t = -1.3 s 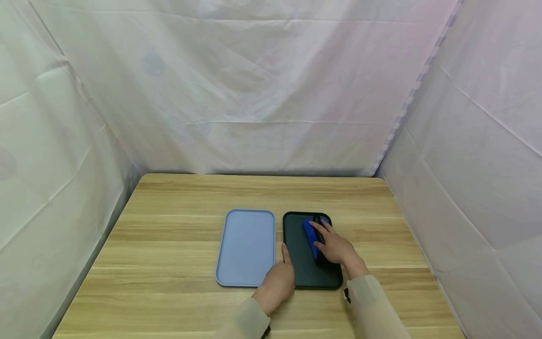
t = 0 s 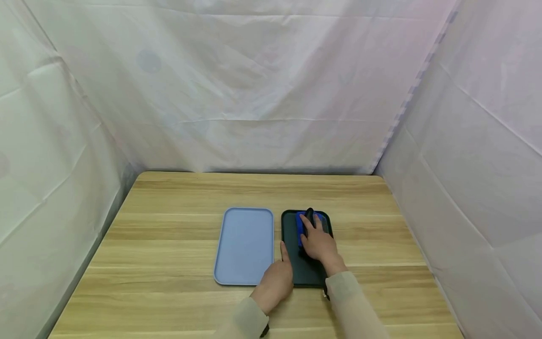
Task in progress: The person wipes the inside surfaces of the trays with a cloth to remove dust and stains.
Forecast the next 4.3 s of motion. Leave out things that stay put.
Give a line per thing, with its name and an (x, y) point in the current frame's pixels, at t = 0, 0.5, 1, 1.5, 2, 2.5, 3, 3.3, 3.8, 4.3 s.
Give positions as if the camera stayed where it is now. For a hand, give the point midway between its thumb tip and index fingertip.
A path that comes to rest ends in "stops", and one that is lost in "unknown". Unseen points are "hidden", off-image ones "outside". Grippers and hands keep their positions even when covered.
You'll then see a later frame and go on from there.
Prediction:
blue scrub brush with black handle: (311, 232) (304, 231) (298, 232) (298, 233) (298, 238) (298, 243) (299, 248) (299, 252) (302, 253) (308, 253)
right hand: (301, 226) (293, 226) (288, 226) (287, 229) (288, 233) (288, 239) (289, 245) (289, 247) (293, 249) (299, 249)

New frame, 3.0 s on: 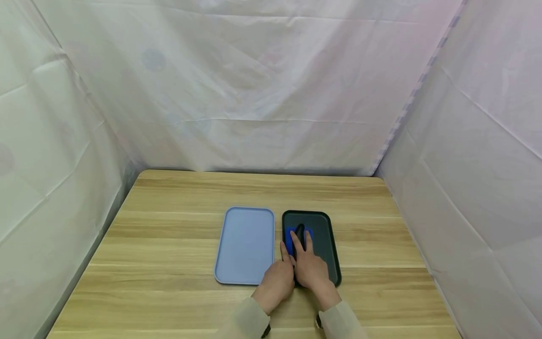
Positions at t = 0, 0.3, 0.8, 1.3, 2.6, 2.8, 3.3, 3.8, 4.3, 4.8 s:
blue scrub brush with black handle: (300, 249) (300, 252) (303, 254) (308, 254) (319, 255) (319, 255) (319, 250) (318, 244) (318, 239) (317, 236)
right hand: (289, 245) (290, 247) (294, 249) (299, 250) (310, 251) (310, 250) (310, 244) (311, 238) (310, 234) (307, 230)

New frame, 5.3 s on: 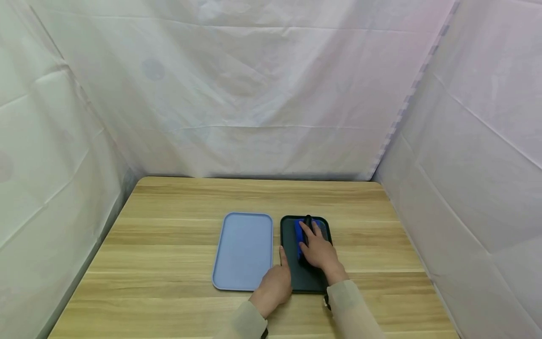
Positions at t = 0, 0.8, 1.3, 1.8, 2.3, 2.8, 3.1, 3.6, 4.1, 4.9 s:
blue scrub brush with black handle: (309, 239) (299, 239) (297, 239) (297, 242) (297, 246) (297, 252) (298, 254) (300, 256) (304, 256) (313, 256)
right hand: (300, 234) (290, 232) (288, 233) (287, 237) (288, 241) (288, 246) (288, 248) (290, 250) (295, 250) (305, 252)

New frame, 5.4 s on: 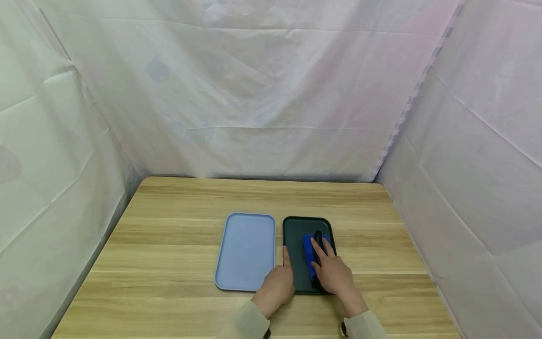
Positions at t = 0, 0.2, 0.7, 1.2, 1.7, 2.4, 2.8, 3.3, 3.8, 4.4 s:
blue scrub brush with black handle: (320, 258) (320, 258) (320, 256) (320, 252) (320, 247) (319, 243) (316, 242) (315, 241) (313, 241) (305, 240)
right hand: (312, 254) (313, 254) (312, 252) (312, 247) (311, 242) (310, 237) (309, 234) (307, 234) (304, 233) (296, 233)

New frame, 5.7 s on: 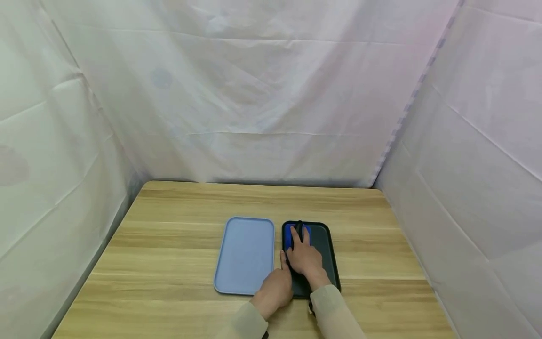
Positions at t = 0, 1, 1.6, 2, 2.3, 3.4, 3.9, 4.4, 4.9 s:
blue scrub brush with black handle: (298, 245) (298, 252) (299, 258) (300, 259) (302, 259) (312, 260) (316, 261) (319, 260) (319, 256)
right hand: (290, 239) (290, 247) (291, 252) (291, 253) (293, 253) (305, 256) (309, 255) (312, 256) (312, 251)

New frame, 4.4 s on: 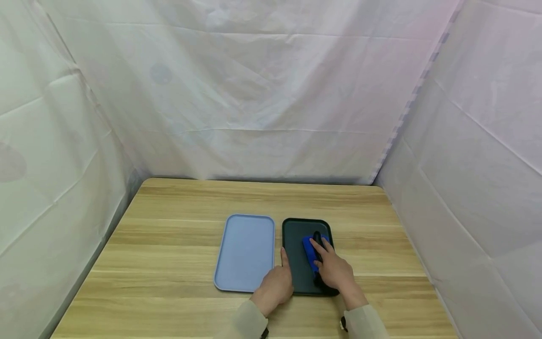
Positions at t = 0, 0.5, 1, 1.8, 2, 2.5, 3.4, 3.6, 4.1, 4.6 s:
blue scrub brush with black handle: (320, 258) (320, 253) (319, 249) (317, 244) (316, 243) (314, 242) (304, 241) (301, 241) stops
right hand: (312, 253) (313, 249) (312, 244) (309, 238) (309, 236) (305, 235) (295, 235) (293, 234) stops

